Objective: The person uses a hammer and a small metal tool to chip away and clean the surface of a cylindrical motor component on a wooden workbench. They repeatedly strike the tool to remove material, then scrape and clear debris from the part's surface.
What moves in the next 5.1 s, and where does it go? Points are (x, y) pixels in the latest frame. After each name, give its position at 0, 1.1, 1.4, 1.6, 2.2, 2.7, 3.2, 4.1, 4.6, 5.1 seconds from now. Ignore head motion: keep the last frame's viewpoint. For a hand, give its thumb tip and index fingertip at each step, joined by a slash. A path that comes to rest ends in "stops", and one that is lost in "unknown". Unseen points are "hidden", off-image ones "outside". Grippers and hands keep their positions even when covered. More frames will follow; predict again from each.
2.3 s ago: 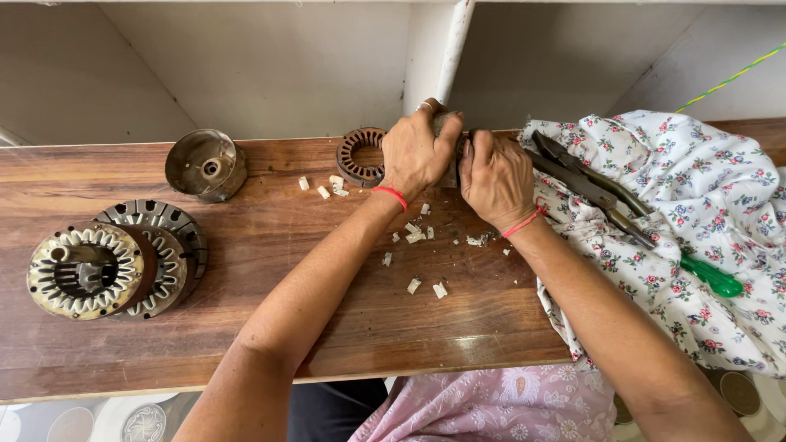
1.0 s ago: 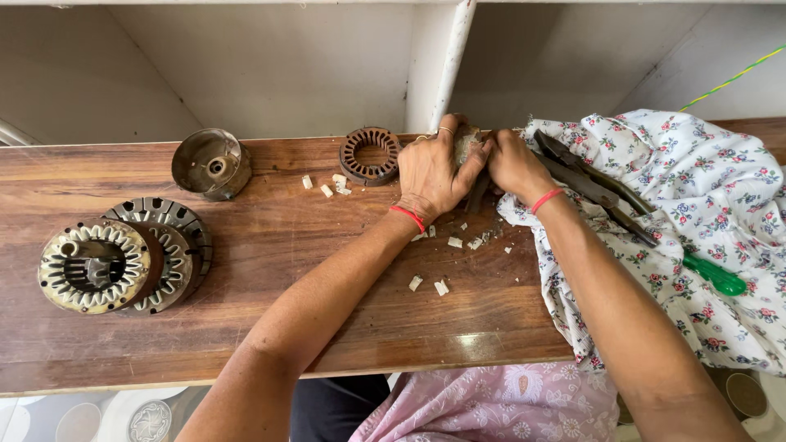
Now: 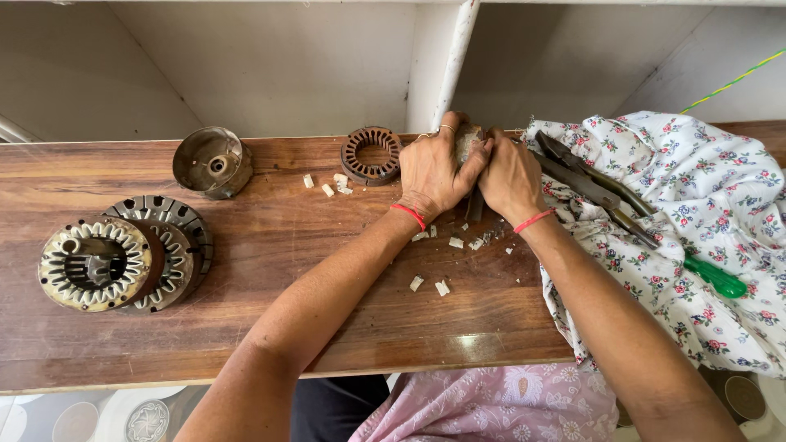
dark piece of sandpaper: (474, 205) hidden hidden hidden (483, 159) hidden hidden hidden (478, 168) hidden
left hand: (489, 144)/(462, 121) (487, 133)/(465, 123) (488, 132)/(469, 121) (491, 130)/(474, 119) (485, 125)/(468, 116) (488, 132)/(467, 120) (488, 134)/(473, 120) (489, 140)/(475, 123) (484, 145)/(475, 127) (489, 141)/(475, 129)
right hand: (490, 155)/(492, 146) (483, 181)/(489, 144) (484, 179)/(493, 142) (483, 174)/(497, 135) (479, 176)/(507, 134) (478, 195)/(496, 150) (472, 184)/(487, 177) (468, 192)/(492, 188) (468, 187)/(473, 186) (475, 191)/(493, 193)

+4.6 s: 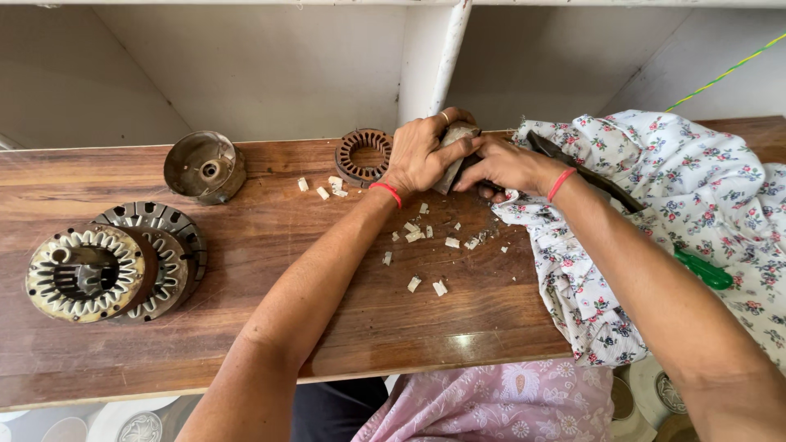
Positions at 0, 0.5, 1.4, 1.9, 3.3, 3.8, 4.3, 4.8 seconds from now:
left hand: (478, 139)/(469, 122) (484, 136)/(469, 124) (482, 131)/(468, 119) (483, 127)/(468, 118) (476, 119)/(463, 114) stops
right hand: (463, 182)/(469, 182) (471, 186)/(488, 188) (464, 184)/(491, 144) (463, 180)/(487, 136) (464, 182)/(487, 132) (463, 182)/(483, 129) stops

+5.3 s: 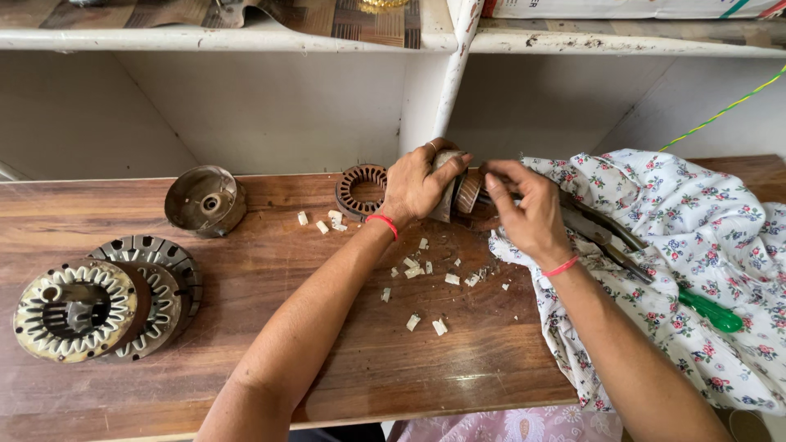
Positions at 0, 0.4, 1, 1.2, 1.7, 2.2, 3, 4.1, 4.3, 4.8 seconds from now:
dark piece of sandpaper: (473, 222) (473, 222) (469, 207) (467, 202) (485, 173) (481, 180) (475, 190) (473, 195) stops
left hand: (466, 158)/(453, 153) (457, 149)/(451, 149) (458, 146)/(449, 146) (456, 146)/(447, 149) (481, 162)/(459, 152) (474, 156)/(457, 153) (467, 159)/(455, 156) (476, 166)/(459, 156) (477, 164)/(461, 156) (477, 175)/(461, 157)
right hand: (490, 179)/(488, 166) (499, 187)/(497, 185) (474, 216)/(484, 206) (481, 212)/(490, 211) (485, 181)/(490, 176) (467, 202)/(474, 178) (461, 208)/(472, 177) (465, 217)/(478, 202) (461, 220)/(467, 192) (462, 222)/(466, 200)

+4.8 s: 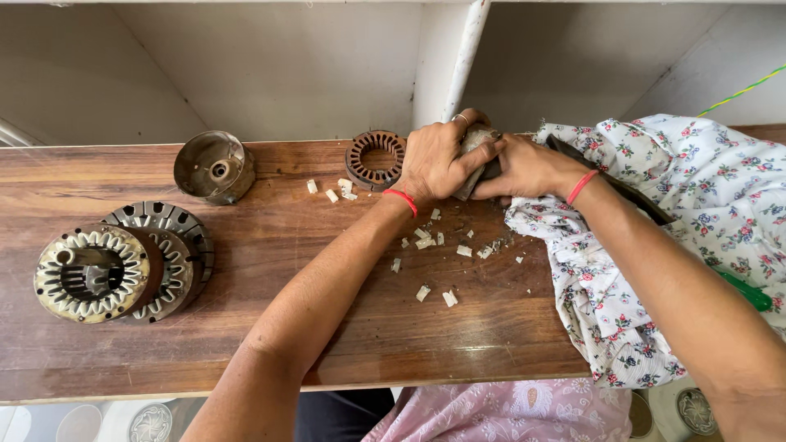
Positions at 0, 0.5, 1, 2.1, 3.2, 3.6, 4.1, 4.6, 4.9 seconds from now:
left hand: (497, 146)/(481, 126) (497, 133)/(479, 125) (504, 138)/(487, 125) (499, 145)/(483, 129) (500, 142)/(482, 130) (492, 130)/(479, 126) (494, 134)/(479, 128) (492, 129)/(478, 124) (497, 141)/(482, 128)
right hand: (478, 196)/(483, 173) (478, 187)/(493, 169) (494, 192)/(508, 172) (474, 203)/(472, 196) (484, 196)/(510, 149) (484, 180)/(509, 139) (478, 187)/(489, 141) (494, 183)/(502, 142) (479, 194)/(506, 160)

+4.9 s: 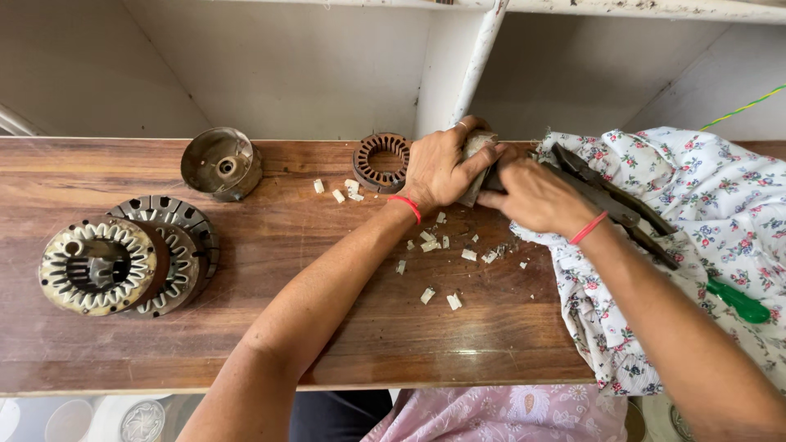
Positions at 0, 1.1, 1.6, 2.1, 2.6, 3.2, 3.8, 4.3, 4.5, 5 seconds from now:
left hand: (501, 145)/(486, 133) (503, 150)/(486, 134) (506, 147)/(490, 135) (501, 157)/(487, 139) (501, 161)/(490, 142) (507, 141)/(493, 129) (508, 146)/(490, 132) (505, 151)/(492, 132) (502, 155)/(486, 138) (497, 143)/(485, 137)
right hand: (482, 197)/(510, 164) (495, 199)/(512, 164) (495, 206)/(513, 161) (481, 203)/(483, 201) (485, 209)/(501, 207) (493, 197)/(519, 189) (491, 197)/(492, 185) (483, 202)/(499, 187) (481, 211)/(490, 202) (488, 203)/(502, 186)

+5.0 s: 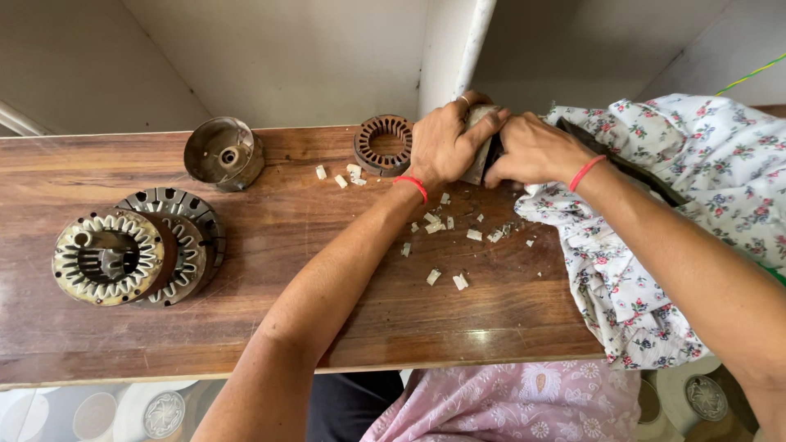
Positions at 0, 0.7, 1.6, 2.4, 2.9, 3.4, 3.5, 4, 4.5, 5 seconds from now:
dark piece of sandpaper: (495, 151) (555, 122) (534, 142) (508, 135) (507, 139) (493, 155) (494, 154) (499, 151) (498, 150) hidden
left hand: (502, 112)/(489, 107) (502, 133)/(491, 100) (488, 142)/(461, 105) (492, 135)/(471, 85) (499, 122)/(479, 96) (504, 122)/(479, 104) (502, 120)/(474, 109) (502, 130)/(484, 105) (501, 125)/(479, 108) (497, 134)/(482, 104)
right hand: (493, 176)/(507, 159) (529, 132)/(522, 113) (531, 160)/(521, 131) (494, 163)/(504, 109) (483, 164)/(500, 119) (493, 167)/(506, 116) (487, 170)/(506, 118) (489, 167)/(493, 108) (482, 166)/(491, 128) (487, 163)/(492, 135)

